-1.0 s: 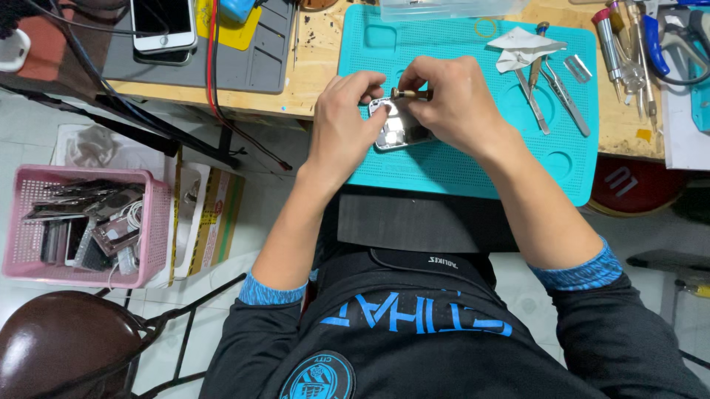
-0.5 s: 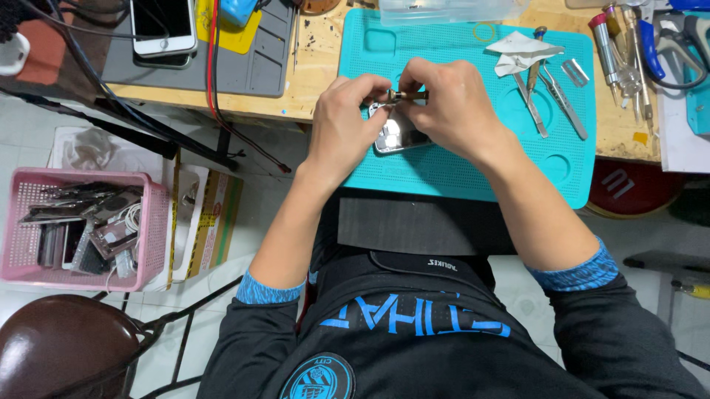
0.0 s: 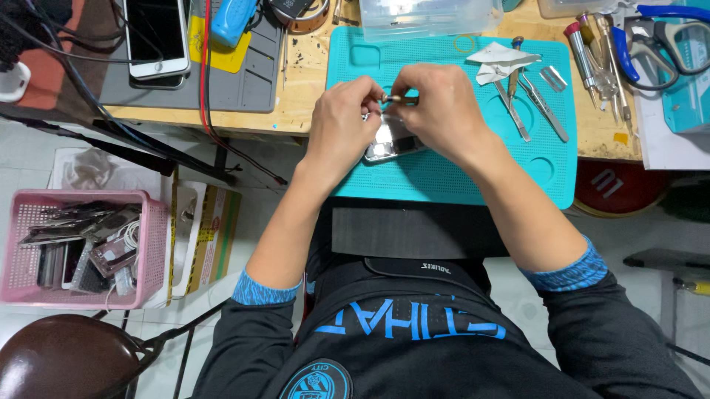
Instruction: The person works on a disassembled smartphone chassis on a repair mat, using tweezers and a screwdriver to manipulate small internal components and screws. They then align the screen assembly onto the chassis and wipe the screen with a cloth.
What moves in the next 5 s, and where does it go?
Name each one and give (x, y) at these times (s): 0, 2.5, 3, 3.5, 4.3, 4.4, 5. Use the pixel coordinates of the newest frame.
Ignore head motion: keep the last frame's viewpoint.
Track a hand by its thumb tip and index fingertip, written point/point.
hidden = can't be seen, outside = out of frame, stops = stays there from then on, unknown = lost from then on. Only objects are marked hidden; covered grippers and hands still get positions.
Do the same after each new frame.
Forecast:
open silver smartphone chassis: (399, 134) (412, 109) (413, 99) stops
brass precision screwdriver: (404, 100) hidden hidden hidden hidden outside (485, 78)
left hand: (373, 110)/(377, 100) (371, 110)/(369, 100) (371, 103)/(369, 95) (373, 102)/(370, 95) (381, 104)/(371, 95) (382, 103)/(372, 93) (415, 97)/(413, 72)

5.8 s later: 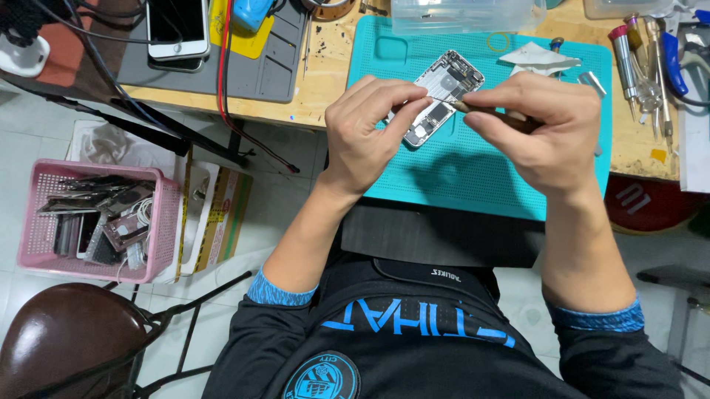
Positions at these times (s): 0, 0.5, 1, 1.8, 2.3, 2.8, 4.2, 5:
brass precision screwdriver: (497, 114) (492, 126) (489, 127) (487, 131) (489, 115) (456, 111) (438, 113) (437, 113)
left hand: (424, 100)/(419, 93) (424, 107)/(419, 99) (425, 112)/(421, 102) (424, 114)/(420, 105) (385, 96)/(385, 67) (393, 98)/(392, 81) (391, 99)/(384, 96) (385, 98)/(386, 92)
right hand: (472, 117)/(477, 99) (470, 123)/(472, 112) (467, 125)/(469, 114) (463, 128)/(464, 113) (465, 111)/(466, 97) (440, 111)/(443, 98) (424, 110)/(426, 100) (423, 110)/(424, 100)

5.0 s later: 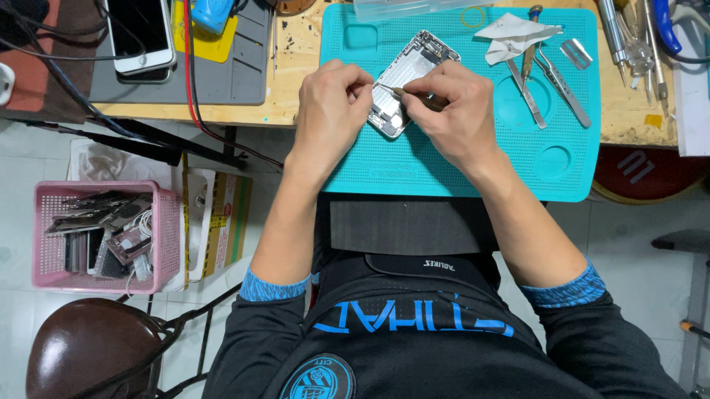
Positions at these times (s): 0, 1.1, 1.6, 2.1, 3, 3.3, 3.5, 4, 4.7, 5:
left hand: (368, 87)/(368, 81) (368, 84)/(364, 83) (366, 78)/(365, 80) (365, 83)/(363, 82) (383, 92)/(379, 70) (385, 88)/(379, 76) (384, 87)/(377, 79) (383, 86)/(378, 80) (377, 86)/(374, 68) (378, 89)/(371, 78)

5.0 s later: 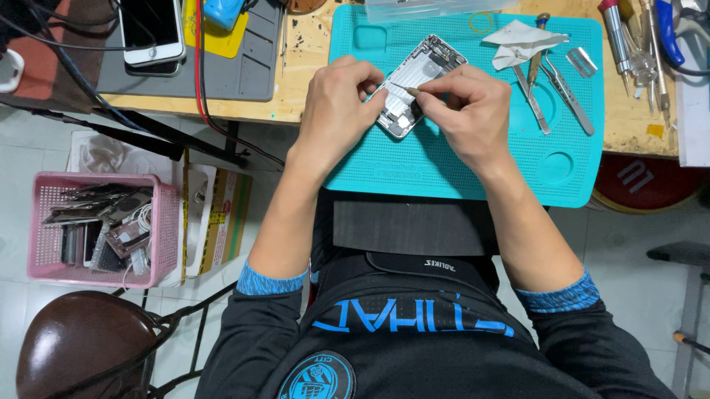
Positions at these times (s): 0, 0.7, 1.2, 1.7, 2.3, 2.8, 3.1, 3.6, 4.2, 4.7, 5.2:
brass precision screwdriver: (437, 99) (429, 100) (427, 101) (424, 102) (421, 101) (421, 99) stops
left hand: (384, 91)/(377, 80) (380, 89)/(370, 87) (380, 89)/(370, 88) (376, 88)/(370, 87) (375, 88)/(372, 88) (378, 88)/(373, 87) (373, 83)/(374, 80) stops
right hand: (422, 96)/(423, 86) (414, 98)/(416, 88) (411, 97)/(412, 88) (406, 103)/(411, 89) (401, 100)/(410, 88) (402, 88)/(412, 82) (403, 86)/(412, 80) (403, 86)/(412, 79) (403, 88)/(415, 75) (408, 94)/(413, 84) (406, 95)/(409, 84)

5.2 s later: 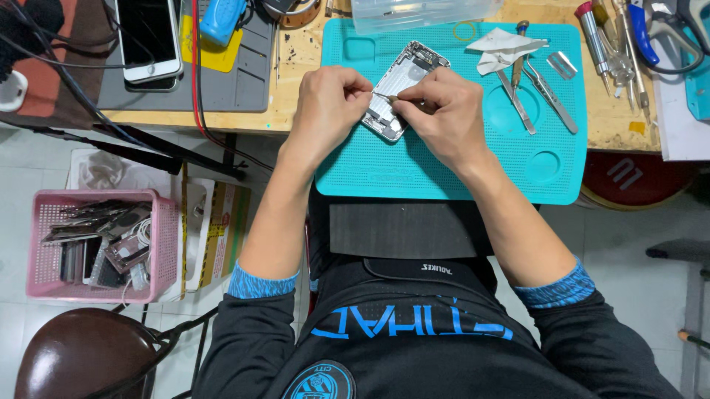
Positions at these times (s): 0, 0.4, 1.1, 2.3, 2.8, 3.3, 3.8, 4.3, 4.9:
brass precision screwdriver: (417, 104) (419, 102) (441, 97) outside outside outside (492, 33) (475, 87) (471, 103)
left hand: (366, 93)/(367, 87) (366, 92)/(367, 87) (398, 86)/(394, 78) (373, 47)/(351, 3) (392, 61)/(375, 18) (408, 64)/(394, 41) (418, 74)/(423, 68) (404, 86)/(404, 81) (409, 98)/(405, 90)
right hand: (398, 103)/(400, 93) (400, 101)/(404, 91) (422, 98)/(426, 88) outside unknown

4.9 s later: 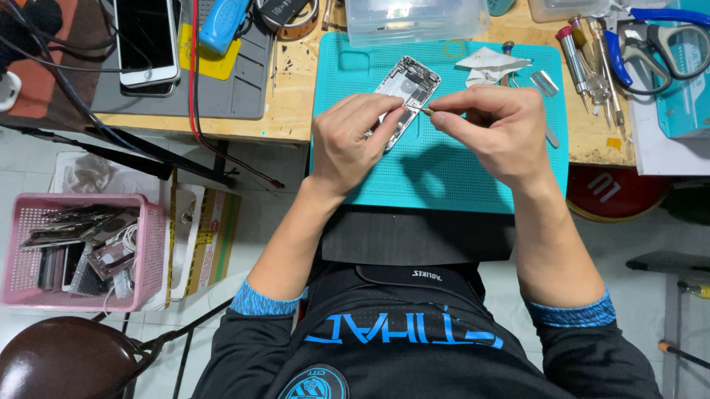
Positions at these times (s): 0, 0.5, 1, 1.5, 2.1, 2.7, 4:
left hand: (401, 110)/(397, 102) (399, 111)/(397, 103) (399, 110)/(395, 101) (399, 112)/(395, 104) (399, 114)/(397, 106) (400, 116)/(399, 104) (386, 107)/(393, 99)
right hand: (440, 118)/(437, 106) (436, 119)/(435, 110) (434, 120)/(434, 109) (434, 120)/(434, 109) (433, 123)/(433, 110) (435, 120)/(433, 106) (424, 120)/(425, 106)

